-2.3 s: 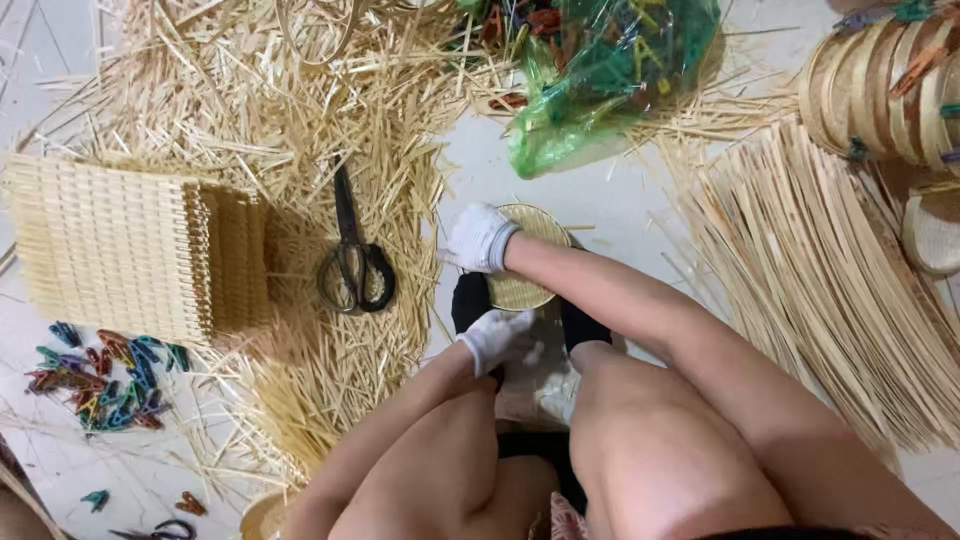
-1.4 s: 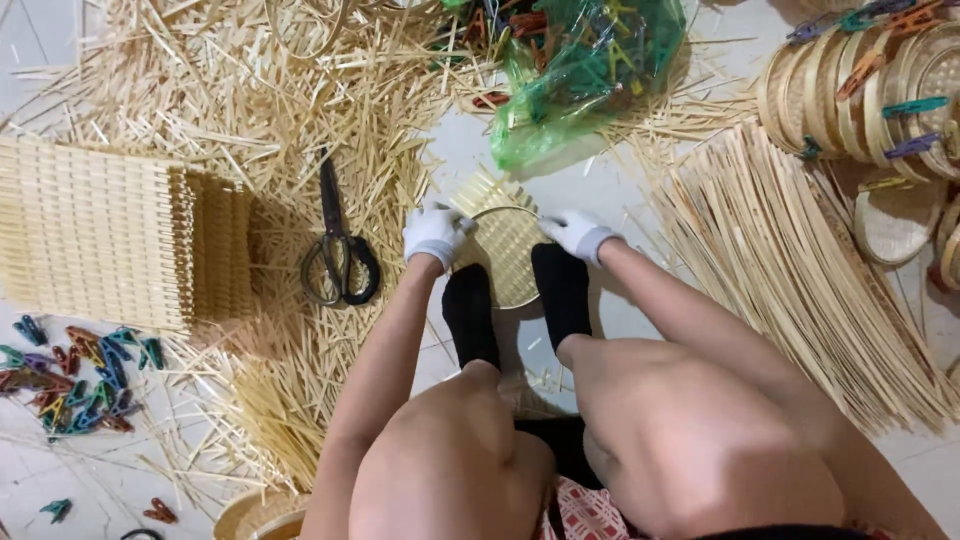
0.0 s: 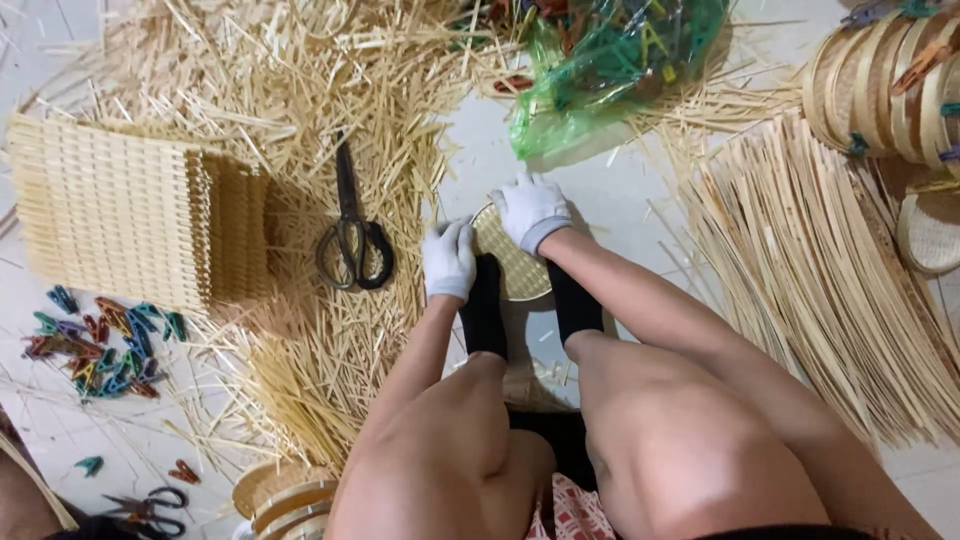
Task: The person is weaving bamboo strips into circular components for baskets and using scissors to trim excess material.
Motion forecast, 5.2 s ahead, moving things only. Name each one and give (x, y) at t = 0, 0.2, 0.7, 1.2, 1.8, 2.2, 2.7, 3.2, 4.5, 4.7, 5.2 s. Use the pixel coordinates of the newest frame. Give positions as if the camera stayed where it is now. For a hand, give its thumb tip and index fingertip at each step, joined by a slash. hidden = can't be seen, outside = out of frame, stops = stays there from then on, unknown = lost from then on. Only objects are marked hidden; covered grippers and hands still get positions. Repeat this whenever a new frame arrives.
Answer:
round woven bamboo tray: (513, 251) (513, 255) (519, 254) (519, 254) (519, 254) (514, 237) (513, 237) (521, 233) (531, 208) (525, 200) (509, 208)
round wooden mold with block handle: hidden hidden hidden hidden hidden (500, 236) (511, 226) (513, 224) (519, 204) (511, 196) (497, 201)
left hand: (473, 232)/(472, 220) (468, 235)/(471, 227) (464, 235)/(461, 221) (271, 394)/(278, 372) (506, 299)/(508, 306) (479, 271)/(490, 241) (485, 262)/(486, 247) (492, 255)/(493, 242) (441, 511)/(402, 478) (447, 488)/(411, 447) (410, 511)/(377, 479)
right hand: (494, 194)/(504, 194) (495, 196)/(503, 201) (522, 196)/(518, 185) (843, 280)/(818, 263) (623, 270)/(605, 257) (528, 287)/(526, 228) (534, 249)/(540, 222) (549, 245)/(545, 224) (500, 228)/(509, 167) (487, 214)/(498, 158) (466, 227)/(490, 166)

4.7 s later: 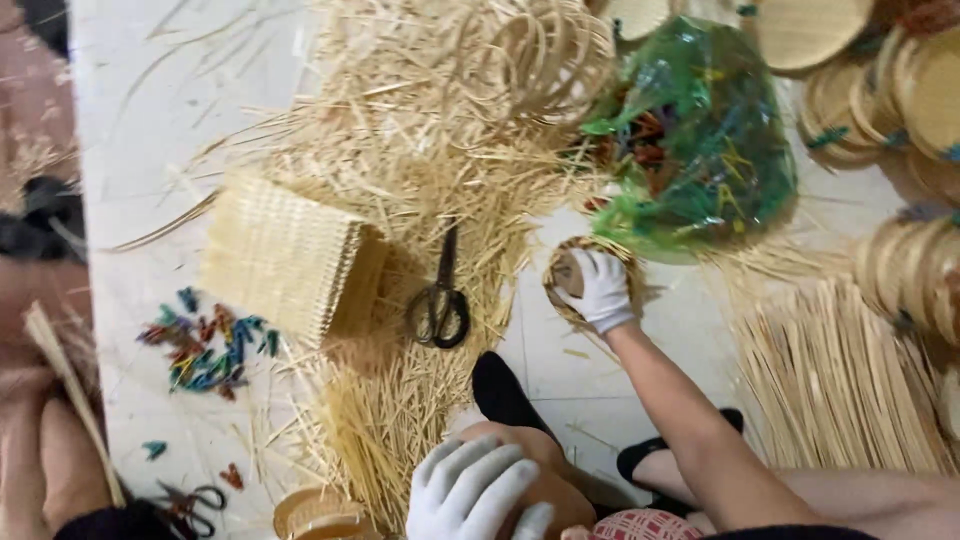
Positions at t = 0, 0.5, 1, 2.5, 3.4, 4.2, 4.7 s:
round woven bamboo tray: (594, 283) (584, 289) (579, 292) (582, 290) (575, 294) (580, 316) (587, 314)
round wooden mold with block handle: (585, 279) (576, 283) (571, 288) (579, 285) (574, 284) (574, 298) (572, 298)
large black scissors: (442, 291) (442, 291) (442, 291) (442, 291) (442, 283) (475, 358) (537, 349)
left hand: (544, 502)/(524, 463) (502, 519)/(483, 486) (481, 527)/(467, 508) (527, 333)/(533, 321) (461, 323)/(431, 299) (484, 380)/(473, 369) (538, 362)/(525, 348)
right hand: (559, 289)/(579, 246) (543, 298)/(576, 253) (541, 293)/(576, 254) (536, 347)/(528, 338) (603, 315)/(593, 314) (596, 315)/(590, 295) (602, 318)/(585, 304)

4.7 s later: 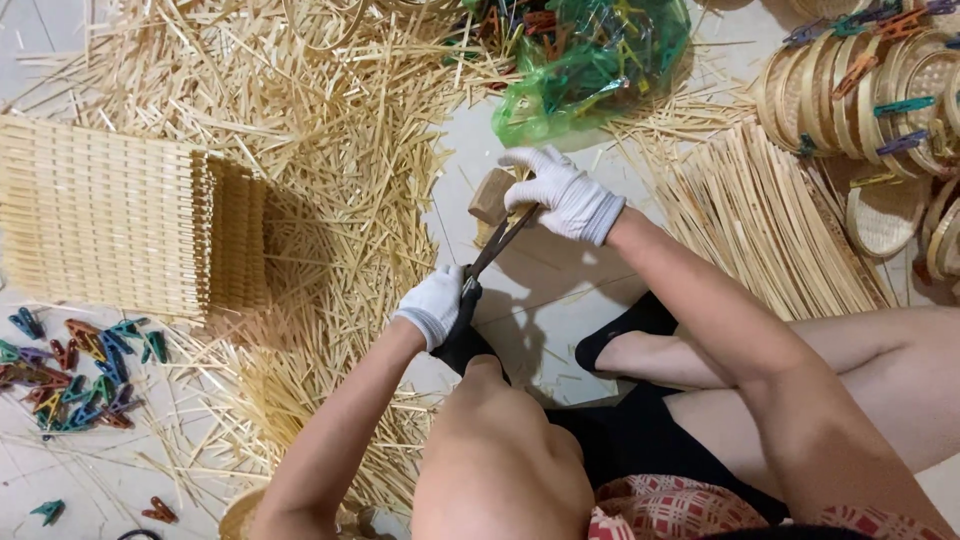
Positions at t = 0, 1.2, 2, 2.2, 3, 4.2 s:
round woven bamboo tray: (514, 210) (493, 199) (501, 207) (499, 212) (499, 208) (487, 193)
round wooden mold with block handle: (495, 197) (472, 198) (477, 206) (478, 208) (478, 198) (465, 190)
large black scissors: (474, 274) (446, 280) (451, 282) (460, 285) (452, 292) (443, 288)
left hand: (478, 286)/(461, 278) (437, 308)/(426, 298) (441, 306)/(434, 288) (458, 299)/(444, 288) (441, 325)/(436, 303) (437, 322)/(428, 305)
right hand: (534, 221)/(512, 207) (508, 219)/(491, 172) (506, 232)/(499, 172) (504, 237)/(498, 179) (510, 229)/(497, 183) (491, 228)/(487, 162)

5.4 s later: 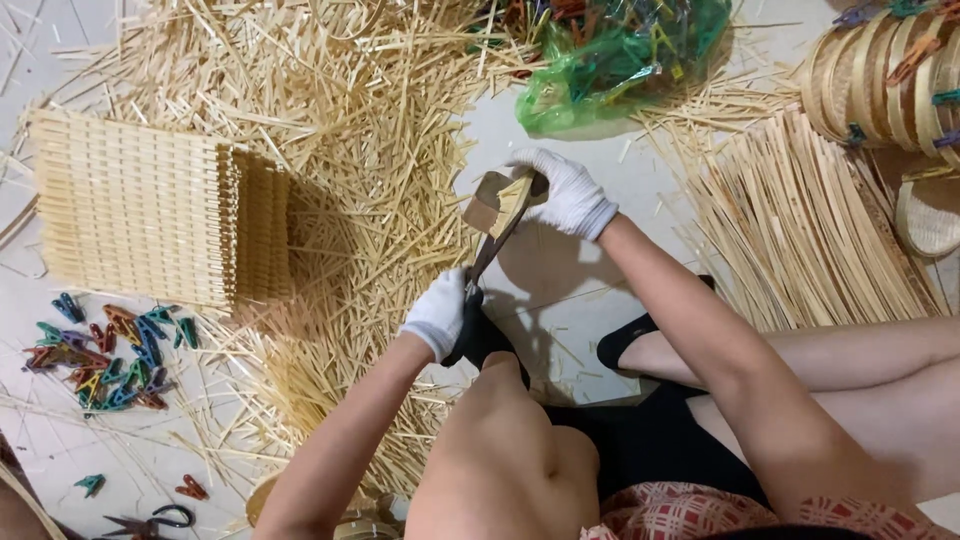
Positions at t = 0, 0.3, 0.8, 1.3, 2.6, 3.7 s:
round woven bamboo tray: (516, 201) (523, 197) (528, 205) (531, 204) (513, 217) (540, 211)
round wooden mold with block handle: (489, 201) (494, 201) (499, 203) (503, 194) (491, 204) (523, 201)
large black scissors: (474, 276) (470, 293) (473, 296) (473, 287) (455, 282) (434, 279)
left hand: (474, 292)/(460, 276) (465, 309)/(452, 304) (464, 319)/(455, 316) (476, 317)/(460, 312) (459, 309)/(442, 299) (456, 311)/(433, 304)
right hand: (511, 222)/(507, 165) (525, 220)/(528, 147) (532, 227)/(530, 166) (532, 232)/(530, 190) (518, 233)/(519, 196) (540, 218)/(554, 184)

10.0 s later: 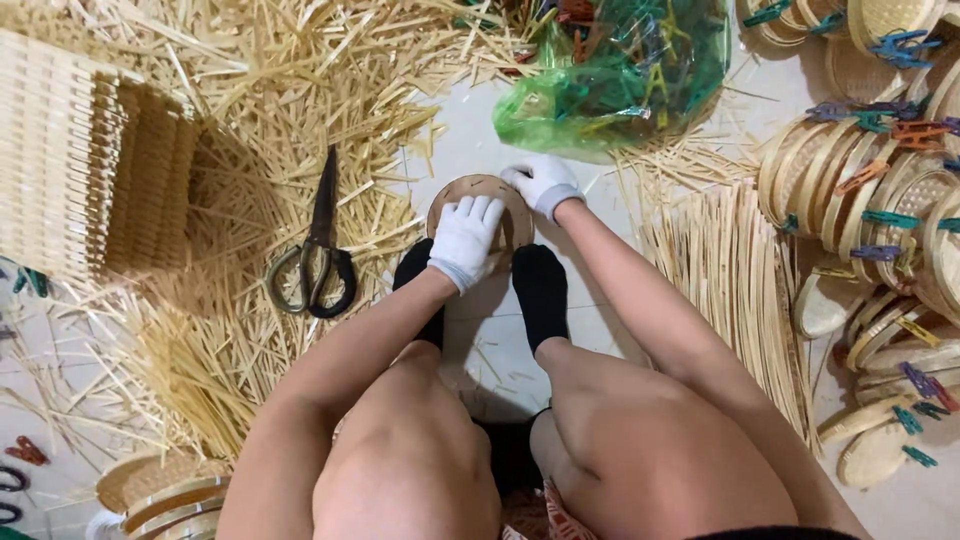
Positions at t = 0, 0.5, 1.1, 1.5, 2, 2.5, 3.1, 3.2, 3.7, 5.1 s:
round wooden mold with block handle: (478, 219) (427, 160) (318, 124) stops
left hand: (496, 255)/(500, 202) (441, 184)/(431, 143) (449, 183)/(443, 180) (447, 179)/(444, 173) (455, 191)/(447, 186) (454, 187)/(449, 183) (448, 186)/(445, 182) (448, 192)/(444, 188) stops
right hand: (504, 176)/(507, 173) (508, 176)/(508, 173) (472, 173)/(475, 171) (520, 191)/(524, 190) (486, 179)/(490, 176) (499, 182)/(504, 182) (512, 209)/(525, 198) (497, 187)/(505, 183) (485, 178)/(487, 172) (691, 279)/(700, 278)

